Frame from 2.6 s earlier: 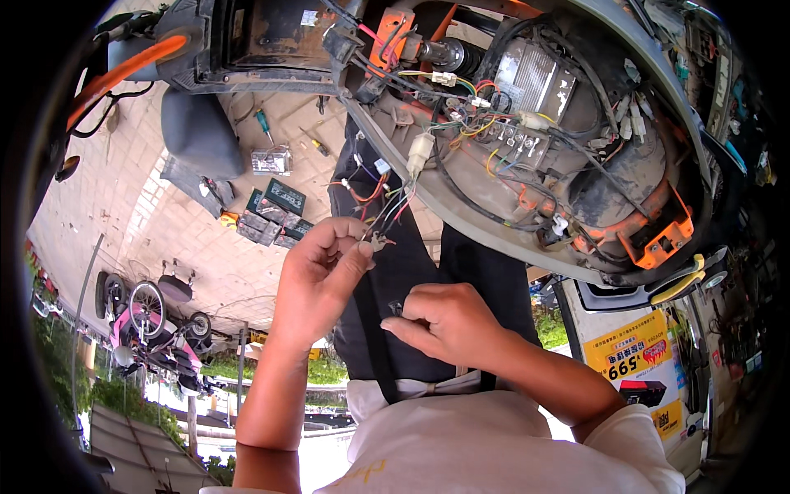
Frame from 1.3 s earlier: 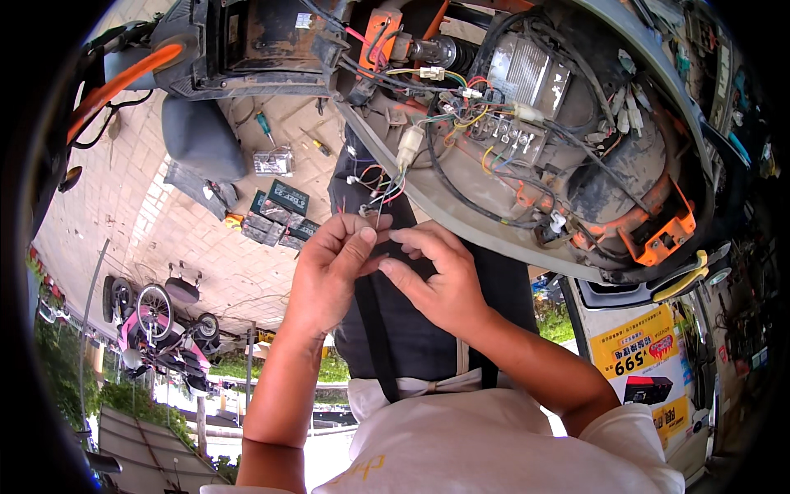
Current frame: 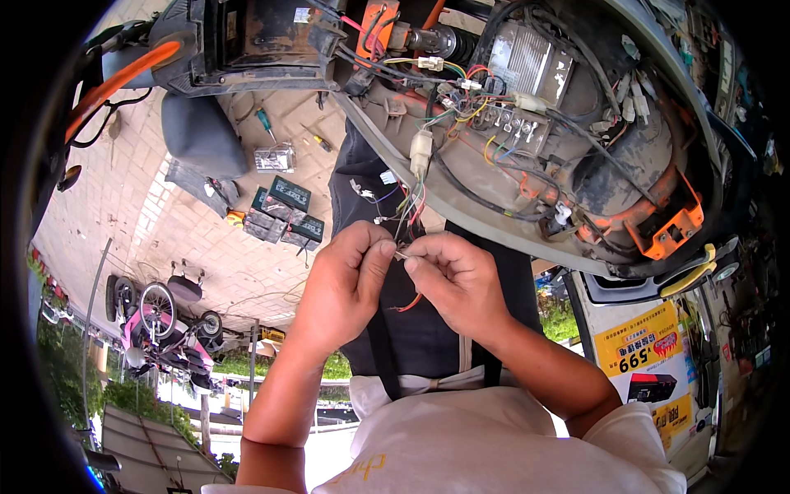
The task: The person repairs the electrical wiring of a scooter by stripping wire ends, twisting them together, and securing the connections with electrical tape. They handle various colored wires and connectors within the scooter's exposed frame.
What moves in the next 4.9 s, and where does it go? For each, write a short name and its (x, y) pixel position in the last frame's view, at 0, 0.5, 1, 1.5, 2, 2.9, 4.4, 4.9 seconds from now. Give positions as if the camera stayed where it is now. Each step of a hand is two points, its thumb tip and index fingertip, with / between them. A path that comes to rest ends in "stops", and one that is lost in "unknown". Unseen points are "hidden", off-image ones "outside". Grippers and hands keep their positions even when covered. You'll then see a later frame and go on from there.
bundle of colored wires with white connectors: (410, 210) (410, 208) (407, 212) (413, 208) (395, 203) (379, 183) (351, 155) (351, 155)
left hand: (388, 246)/(387, 251) (387, 262)/(386, 238) (377, 255)/(384, 252) (390, 254)/(389, 248) (353, 227)/(369, 259) (393, 285)/(414, 254) (302, 198)/(307, 188) (295, 186)/(305, 199)
right hand: (408, 265)/(407, 258) (412, 260)/(408, 252) (410, 265)/(407, 259) (416, 260)/(412, 256) (412, 284)/(410, 277) (422, 267)/(418, 266) (474, 179)/(466, 172) (458, 178)/(466, 191)

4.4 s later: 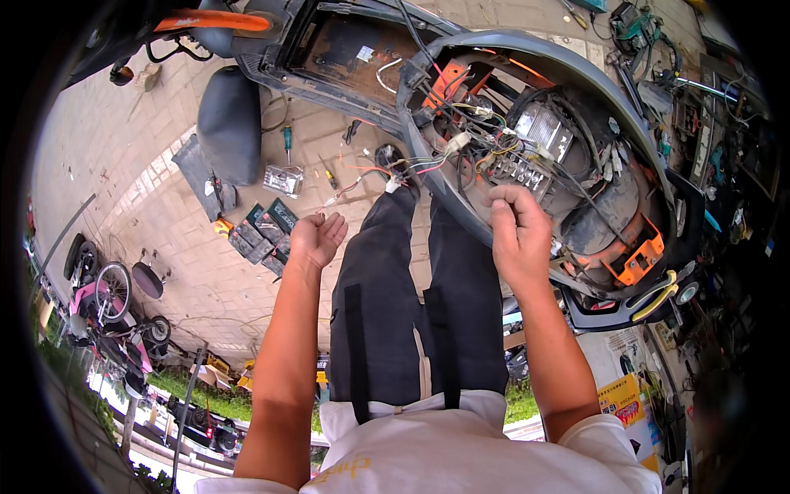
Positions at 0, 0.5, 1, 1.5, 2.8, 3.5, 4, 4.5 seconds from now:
bundle of colored wires with white connectors: (413, 167) (413, 167) (426, 152) (486, 204) (477, 171) (470, 166) (458, 157) (485, 217)
left hand: (320, 210)/(326, 204) (327, 191)/(328, 208) (401, 154)/(399, 135) (474, 224)/(472, 196) (442, 144)/(452, 148) (441, 140)/(463, 143) (429, 136)/(450, 143) (466, 208)/(466, 212)
right hand: (498, 202)/(492, 197) (490, 196)/(490, 211) (486, 190)/(483, 205) (479, 191)/(471, 203) (487, 150)/(473, 161) (481, 163)/(478, 162) (482, 157)/(487, 158) (480, 197)/(474, 203)

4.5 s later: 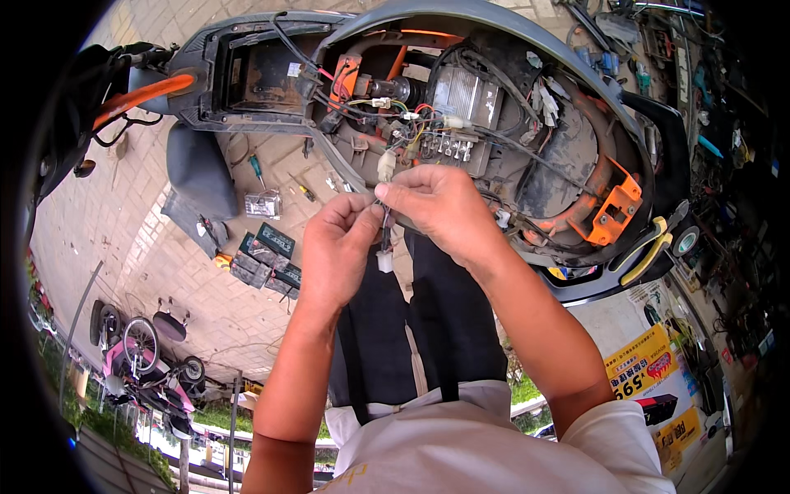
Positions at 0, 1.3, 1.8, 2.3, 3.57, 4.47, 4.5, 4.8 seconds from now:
bundle of colored wires with white connectors: (385, 212) (392, 213) (392, 215) (397, 206) (415, 187) (445, 172) (445, 175) (425, 204)
left hand: (378, 205)/(382, 208) (376, 214)/(380, 211) (390, 209)/(399, 207) (390, 192)/(393, 209) (406, 185)/(410, 166) (414, 166)/(417, 157) (410, 166)/(415, 160) (410, 201)/(412, 178)
right hand: (389, 190)/(394, 195) (406, 207)/(412, 208) (401, 204)/(406, 206) (398, 218)/(400, 210) (434, 203)/(437, 206) (469, 176)/(461, 156) (467, 183)/(461, 162) (439, 213)/(451, 193)

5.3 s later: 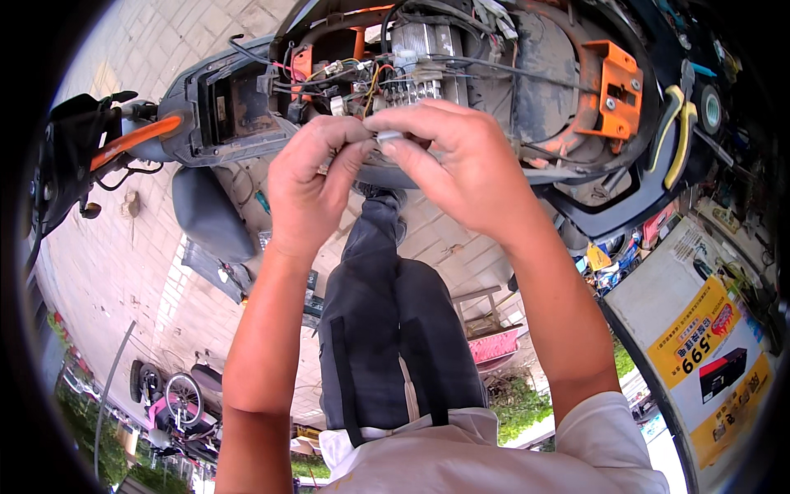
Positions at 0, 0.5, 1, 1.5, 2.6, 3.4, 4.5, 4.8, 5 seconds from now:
bundle of colored wires with white connectors: (374, 140) (387, 108) (390, 101) (384, 98) (377, 92) (368, 76) (388, 102) (388, 99) (381, 102)
left hand: (369, 147)/(370, 133) (373, 109)/(377, 106) (363, 134)/(367, 80) (359, 105)/(364, 98) (354, 109)/(360, 90) (304, 42)/(301, 40) (351, 139)/(352, 114) (362, 98)/(372, 79) (359, 83)/(375, 66)
right hand: (399, 146)/(389, 125) (397, 121)/(401, 103) (422, 114)/(429, 100) (429, 104)/(433, 87) (442, 82)/(444, 68) (444, 78)/(446, 69) (432, 93)/(437, 80) (424, 98)/(429, 84) (417, 114)/(422, 94)

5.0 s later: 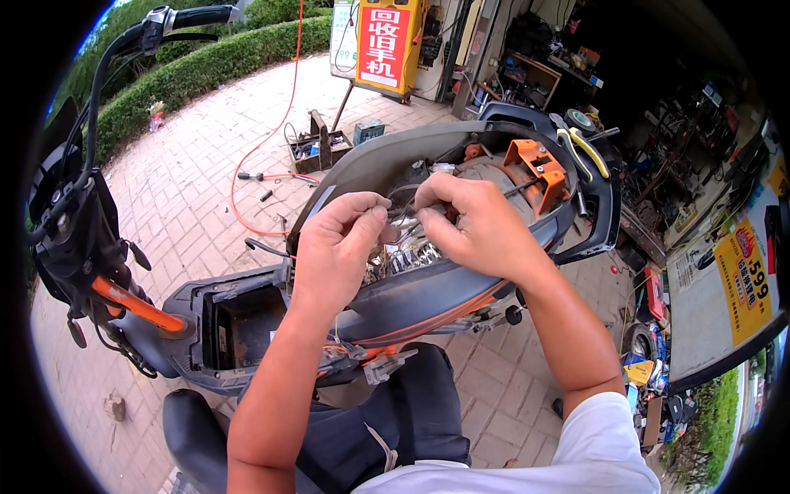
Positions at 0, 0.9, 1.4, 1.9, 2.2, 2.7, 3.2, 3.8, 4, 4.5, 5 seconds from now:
bundle of colored wires with white connectors: (397, 227) (403, 220) (401, 219) (408, 223) (406, 222) (399, 225) (399, 225) (405, 231) (402, 225) (378, 221) (376, 219)
left hand: (379, 213)/(386, 205) (387, 222)/(386, 207) (388, 224)/(384, 211) (398, 221)/(399, 212) (399, 221)/(400, 218) (392, 217)/(391, 219) (391, 222)/(391, 219) (391, 235)/(391, 224) (384, 234)/(384, 225) (361, 212)/(360, 215) (367, 207)/(365, 213)
right hand: (428, 219)/(426, 206) (417, 227)/(419, 207) (417, 222)/(425, 208) (417, 229)/(429, 217) (418, 231)/(429, 217) (415, 227)/(411, 215) (416, 228)/(407, 213) (418, 235)/(409, 218) (417, 230)/(409, 212) (399, 223)/(398, 211) (389, 215)/(392, 213)

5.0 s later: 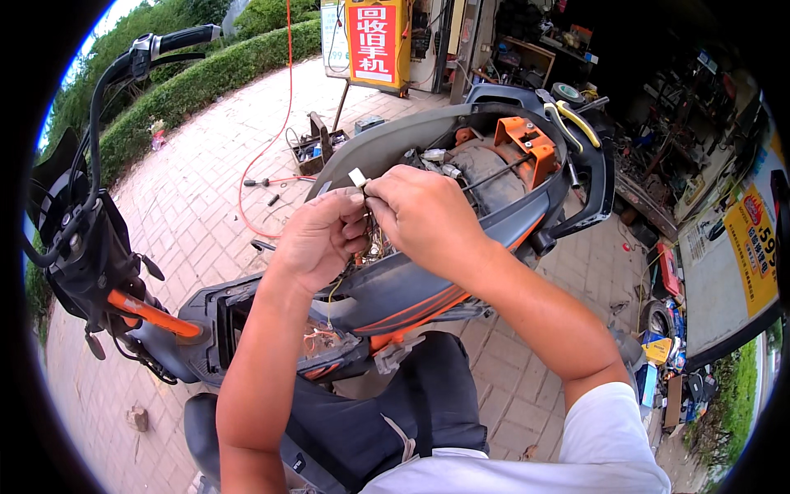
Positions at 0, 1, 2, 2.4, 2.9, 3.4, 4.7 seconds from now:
bundle of colored wires with white connectors: (367, 207) (378, 199) (375, 202) (365, 215) (387, 206) (386, 202) (370, 206)
left hand: (357, 197)/(355, 203) (366, 212)/(377, 197) (363, 207)/(365, 198) (324, 219)/(330, 217) (365, 200)/(379, 187) (376, 199)/(386, 195) (361, 199)/(366, 194)
right hand: (378, 203)/(381, 201) (389, 202)/(392, 201) (391, 201)/(389, 195) (393, 194)/(396, 192) (394, 196)/(396, 192) (397, 198)/(406, 193) (386, 198)/(384, 208)

